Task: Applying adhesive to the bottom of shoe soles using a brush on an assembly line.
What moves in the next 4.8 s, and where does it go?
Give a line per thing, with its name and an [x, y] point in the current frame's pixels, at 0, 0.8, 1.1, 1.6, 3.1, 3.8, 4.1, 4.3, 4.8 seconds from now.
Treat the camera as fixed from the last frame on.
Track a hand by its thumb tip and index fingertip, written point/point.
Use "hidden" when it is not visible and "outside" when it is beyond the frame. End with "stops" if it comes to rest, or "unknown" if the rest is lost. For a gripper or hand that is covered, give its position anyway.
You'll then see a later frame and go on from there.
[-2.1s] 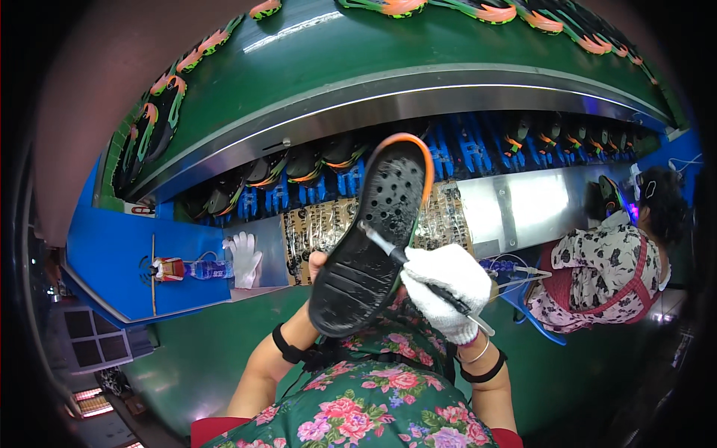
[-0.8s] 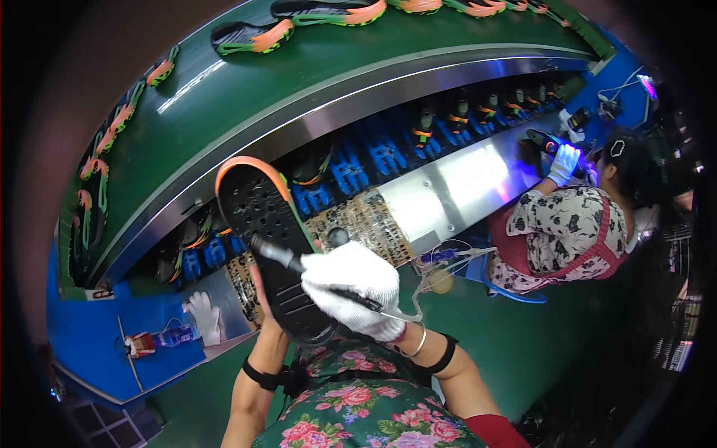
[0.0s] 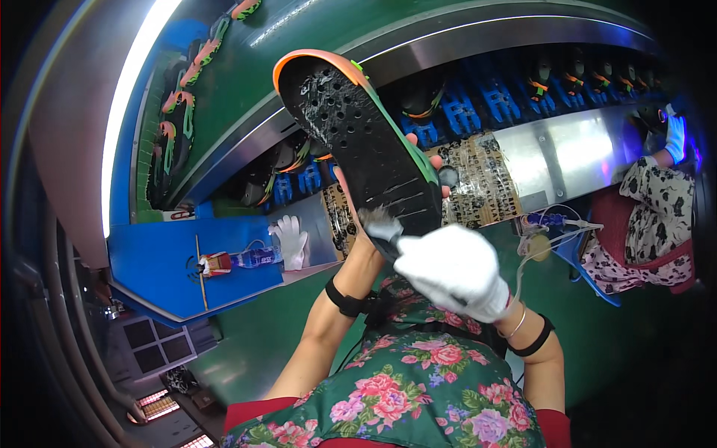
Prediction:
glue brush with black handle: [408, 256] [418, 284] [413, 288] [419, 272] [412, 218] [436, 212] [460, 208] [468, 213] [469, 194]
black shoe sole with orange and green trim: [364, 157] [380, 152] [414, 160] [417, 154] hidden hidden hidden hidden hidden
left hand: [326, 165]/[411, 132] [326, 169]/[411, 144] [348, 165]/[418, 161] [358, 159]/[414, 162] [180, 175]/[203, 141] [233, 122]/[220, 120] [267, 95]/[257, 92] [309, 35]/[303, 34] [294, 159]/[282, 142]
right hand: [417, 273]/[403, 261] [415, 292]/[409, 280] [416, 310]/[399, 302] [418, 283]/[416, 272] [422, 222]/[416, 209] [439, 214]/[438, 203] [462, 208]/[462, 197] [473, 213]/[473, 204] [480, 195]/[479, 182]

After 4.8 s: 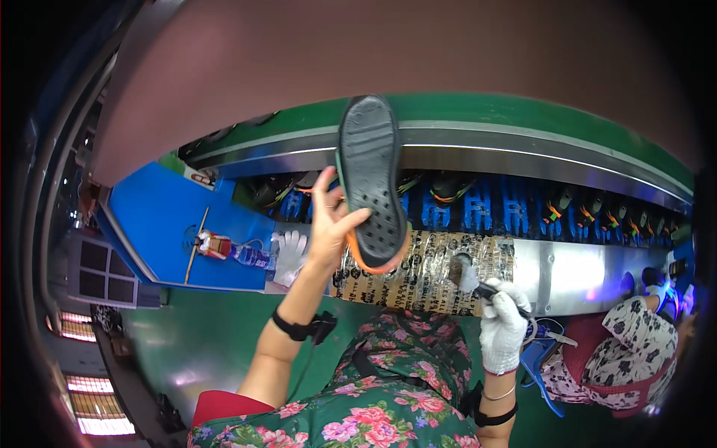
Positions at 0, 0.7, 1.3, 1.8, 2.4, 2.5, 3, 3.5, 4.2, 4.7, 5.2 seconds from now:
glue brush with black handle: [490, 293] [476, 263] [446, 282] [466, 292] [441, 324] [447, 308] [412, 323] [382, 301] [380, 304] [379, 309] [373, 319]
black shoe sole with orange and green trim: [371, 183] [435, 276] [441, 281] [426, 275] [410, 262] [411, 263] [397, 233] [361, 203] [346, 199] [341, 196] [367, 195]
left hand: [362, 201]/[352, 177] [383, 249]/[452, 255] [383, 257]/[453, 267] [370, 252]/[436, 254] [361, 246]/[440, 268] [358, 244]/[437, 263] [342, 220]/[430, 232] [303, 196]/[393, 200] [289, 192]/[377, 194] [324, 189]/[376, 211] [301, 183]/[398, 186]
right hand: [498, 298]/[501, 287] [465, 275]/[473, 260] [441, 301]/[436, 293] [453, 311]/[461, 295] [430, 335]/[432, 321] [439, 326]/[438, 313] [409, 334]/[406, 321] [380, 308]/[378, 299] [371, 310]/[376, 299] [372, 316]/[377, 305] [367, 332]/[364, 319]

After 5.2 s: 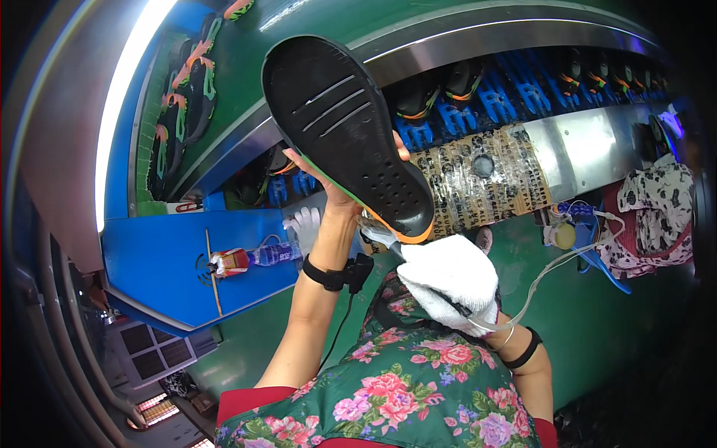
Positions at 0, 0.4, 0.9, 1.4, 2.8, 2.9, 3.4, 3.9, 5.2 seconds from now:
glue brush with black handle: [412, 263] [433, 262] [446, 258] [410, 275] [448, 228] [446, 228] [468, 185] [437, 194] [399, 242]
black shoe sole with orange and green trim: [347, 137] [356, 136] [360, 141] [378, 151] [418, 208] [412, 202] [437, 193] [430, 188] [357, 140]
left hand: [275, 159]/[375, 112] [284, 158]/[383, 112] [288, 154]/[393, 129] [303, 138]/[403, 130] [398, 217]/[425, 211] [370, 195]/[419, 196] [382, 205]/[443, 192] [399, 203]/[436, 198] [324, 156]/[402, 122]
right hand: [412, 279]/[404, 267] [429, 273]/[431, 266] [434, 271]/[439, 258] [412, 278]/[405, 272] [442, 236]/[438, 225] [445, 239]/[441, 225] [463, 199]/[453, 173] [437, 220]/[426, 204] [407, 263]/[396, 253]

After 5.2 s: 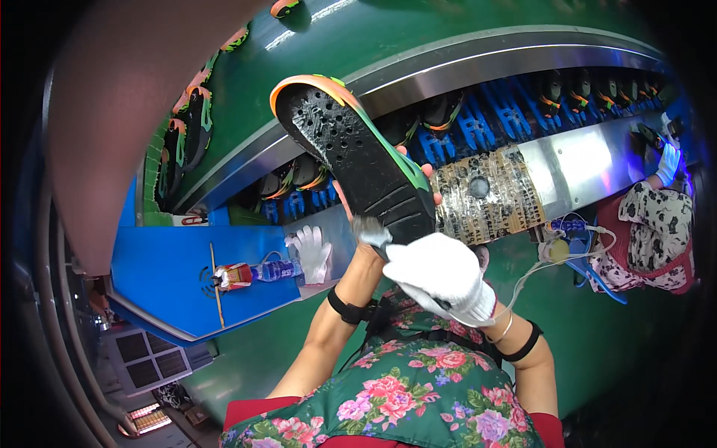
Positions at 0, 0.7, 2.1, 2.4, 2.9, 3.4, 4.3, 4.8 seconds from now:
glue brush with black handle: [398, 260] [419, 283] [435, 216] [438, 217] [440, 228] [465, 222] [500, 216] [444, 227]
black shoe sole with orange and green trim: [361, 166] [370, 164] [395, 206] [322, 198] hidden hidden hidden hidden
black shoe sole with orange and green trim: hidden hidden hidden hidden hidden hidden [334, 134] [398, 198]
left hand: [330, 179]/[401, 149] [324, 189]/[410, 161] [357, 213]/[405, 204] [275, 239]/[349, 193] [198, 156]/[206, 127] [240, 105]/[269, 85] [326, 181]/[321, 167] [405, 242]/[422, 215]
right hand: [405, 278]/[394, 269] [416, 289]/[414, 275] [425, 223]/[421, 212] [436, 227]/[436, 212] [439, 233]/[440, 220] [464, 225]/[464, 213] [504, 217]/[502, 204] [444, 242]/[448, 228]

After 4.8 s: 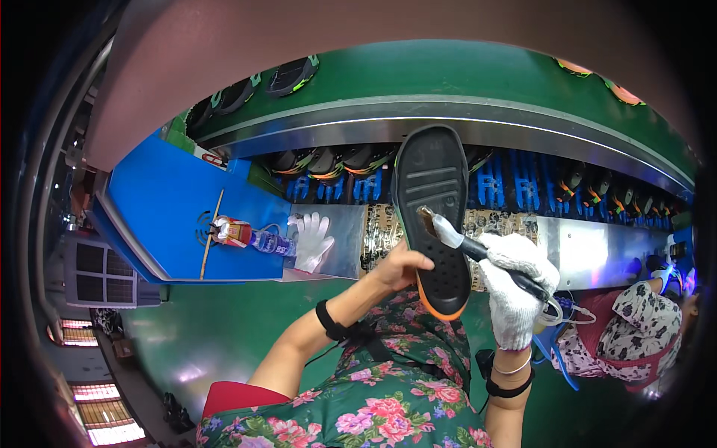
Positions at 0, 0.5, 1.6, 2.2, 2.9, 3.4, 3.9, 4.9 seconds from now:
glue brush with black handle: [484, 254] [483, 226] [444, 247] [447, 267] [424, 286] [435, 289] [436, 290] [447, 296]
black shoe sole with orange and green trim: [432, 218] [438, 244] [420, 239] [422, 227] [408, 192] [396, 181] [387, 172] [413, 176]
left hand: [425, 260]/[445, 242] [385, 226]/[455, 230] [395, 234]/[442, 250] [385, 210]/[447, 250] [349, 192]/[435, 221] [390, 193]/[425, 208] [395, 192]/[424, 202] [386, 180]/[444, 200]
right hand: [479, 267]/[488, 256] [471, 242]/[478, 223] [436, 281]/[440, 254] [437, 289]/[439, 272] [426, 297]/[425, 289] [430, 296]/[437, 283] [431, 298]/[435, 289] [442, 302]/[447, 296]

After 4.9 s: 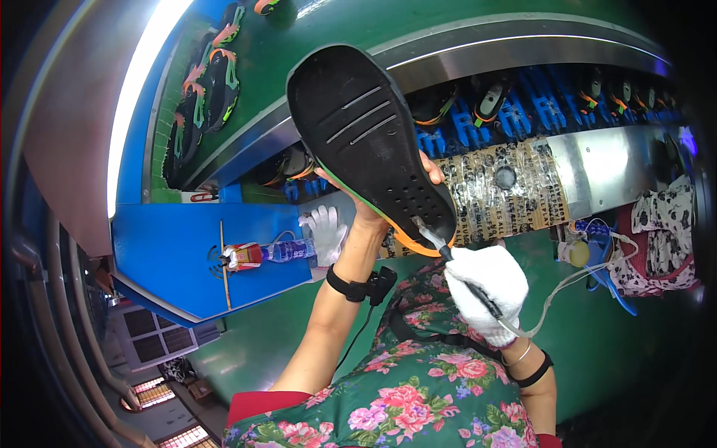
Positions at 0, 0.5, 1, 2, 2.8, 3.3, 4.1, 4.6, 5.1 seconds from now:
glue brush with black handle: [456, 267] [443, 285] [455, 283] [495, 216] [504, 198] [490, 177] [434, 246] [449, 230] [440, 277]
black shoe sole with orange and green trim: [370, 148] [392, 155] [437, 174] [439, 199] [460, 191] [461, 192] [409, 150] [382, 150] [387, 152]
left hand: [341, 165]/[418, 161] [338, 160]/[431, 172] [360, 152]/[456, 159] [423, 188]/[454, 193] [416, 196]/[483, 198] [417, 201]/[468, 197] [367, 171]/[451, 145] [349, 162]/[432, 132] [338, 170]/[420, 132]
right hand: [453, 274]/[453, 267] [443, 295]/[442, 283] [450, 293]/[451, 283] [491, 221]/[493, 203] [500, 216]/[501, 196] [487, 218]/[486, 194] [437, 252]/[433, 241] [446, 248]/[445, 237] [436, 285]/[435, 271]

